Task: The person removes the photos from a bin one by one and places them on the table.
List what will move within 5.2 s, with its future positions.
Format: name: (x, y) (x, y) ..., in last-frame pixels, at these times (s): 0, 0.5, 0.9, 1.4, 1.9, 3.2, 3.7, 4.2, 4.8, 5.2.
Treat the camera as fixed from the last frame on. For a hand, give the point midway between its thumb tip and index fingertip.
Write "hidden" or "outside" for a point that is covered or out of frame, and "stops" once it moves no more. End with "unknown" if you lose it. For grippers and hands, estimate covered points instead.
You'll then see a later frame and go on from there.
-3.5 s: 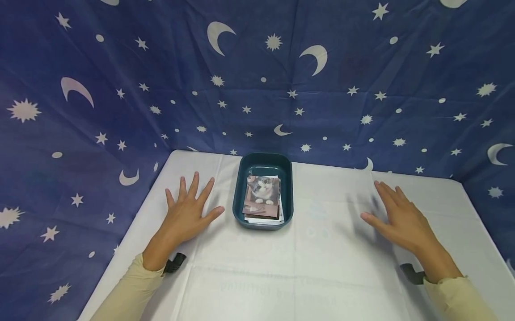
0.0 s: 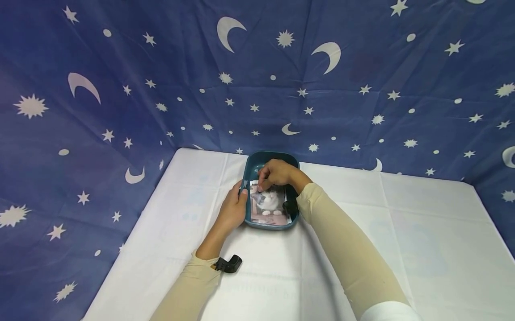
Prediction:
pinkish photo of a grey and white kitten: (268, 203) (268, 203) (269, 203) (272, 199) (298, 177) (317, 189) stops
right hand: (259, 188) (262, 188) (264, 190) (274, 183) (307, 165) (320, 174) (323, 173) (300, 161) (254, 169) (252, 179)

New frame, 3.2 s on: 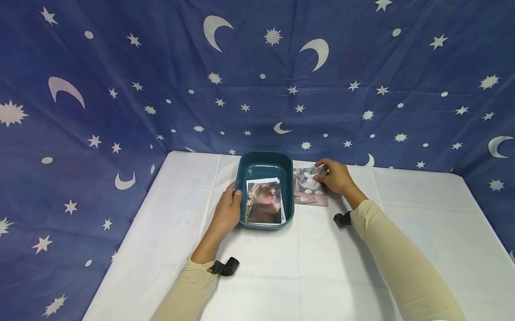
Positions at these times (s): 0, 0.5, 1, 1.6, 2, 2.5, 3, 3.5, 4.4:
right hand: (313, 171) (317, 171) (293, 160) (247, 169) (246, 180) (252, 186) (253, 188) (252, 186) (260, 181)

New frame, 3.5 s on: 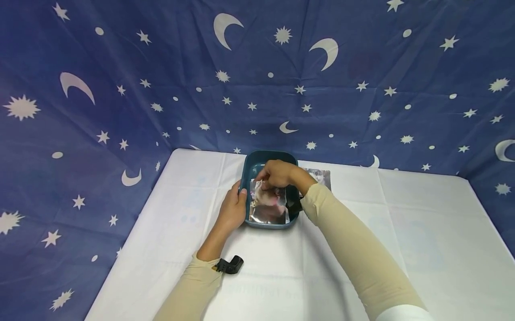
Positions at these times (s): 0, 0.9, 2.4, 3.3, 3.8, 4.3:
dark photo of a brown animal: (268, 202) (265, 198) (320, 225) (316, 229) stops
right hand: (258, 185) (265, 180) (323, 209) (322, 215) (318, 198) (279, 173)

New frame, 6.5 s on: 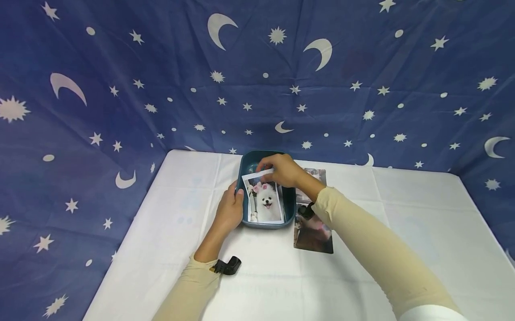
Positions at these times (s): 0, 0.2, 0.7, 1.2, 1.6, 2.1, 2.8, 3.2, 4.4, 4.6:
photo of a fluffy white dog: (263, 196) (263, 197) (266, 192) (307, 187) (339, 183) (353, 189) (346, 191) stops
right hand: (257, 177) (258, 181) (270, 174) (315, 167) (348, 168) (359, 174) (348, 177) (350, 178) (253, 169) (249, 178)

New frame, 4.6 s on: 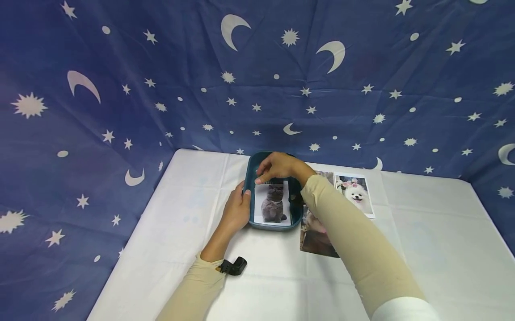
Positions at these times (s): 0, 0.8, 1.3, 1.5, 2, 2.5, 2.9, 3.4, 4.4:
photo of a grey cat on white: (272, 202) (271, 203) (271, 202) (269, 202) (269, 202) (317, 185) (357, 205) (360, 237) (363, 238)
right hand: (257, 179) (261, 189) (266, 186) (266, 186) (270, 191) (322, 172) (362, 192) (363, 221) (367, 221)

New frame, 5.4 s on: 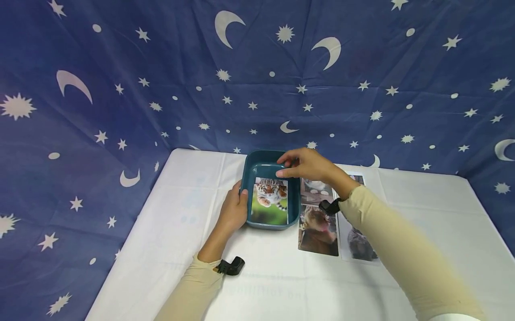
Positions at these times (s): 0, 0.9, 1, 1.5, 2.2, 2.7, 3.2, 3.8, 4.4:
photo of a tiger cub on green: (270, 201) (269, 201) (269, 202) (268, 203) (268, 199) (320, 182) (376, 185) (390, 198) (386, 197)
right hand: (277, 169) (257, 185) (257, 186) (254, 191) (270, 185) (326, 168) (380, 172) (392, 183) (388, 185)

